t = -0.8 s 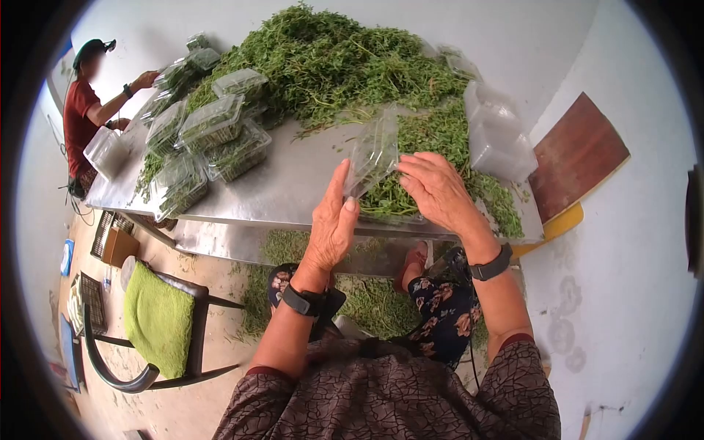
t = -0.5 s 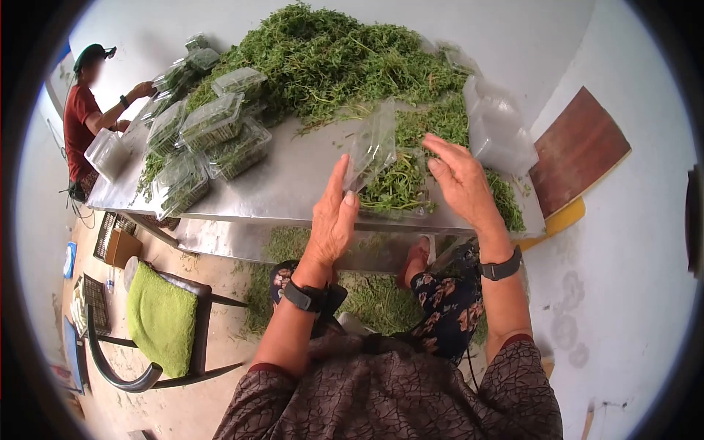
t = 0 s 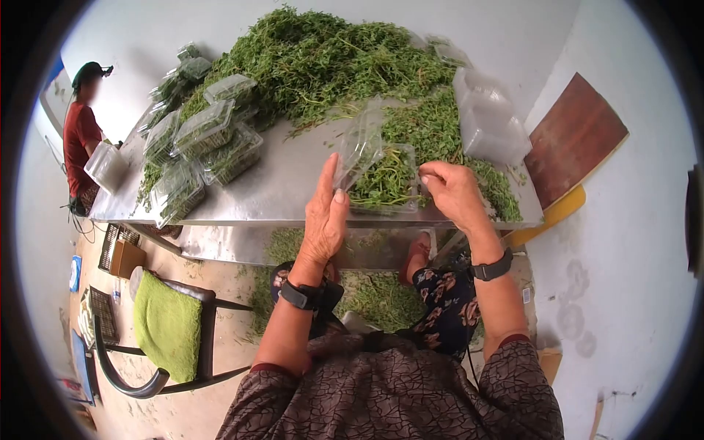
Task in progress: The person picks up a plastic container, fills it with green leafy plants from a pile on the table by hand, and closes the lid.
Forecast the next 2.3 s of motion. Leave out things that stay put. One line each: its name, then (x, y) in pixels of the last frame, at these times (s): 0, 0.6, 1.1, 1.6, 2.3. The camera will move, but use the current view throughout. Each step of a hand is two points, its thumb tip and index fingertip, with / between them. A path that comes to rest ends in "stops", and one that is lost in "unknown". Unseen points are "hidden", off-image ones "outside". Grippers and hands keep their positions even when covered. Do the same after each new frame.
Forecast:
right hand: (425, 176)/(421, 168) (430, 211)/(430, 194) (418, 215)/(421, 193) (414, 222)/(416, 199) (416, 212)/(424, 192)

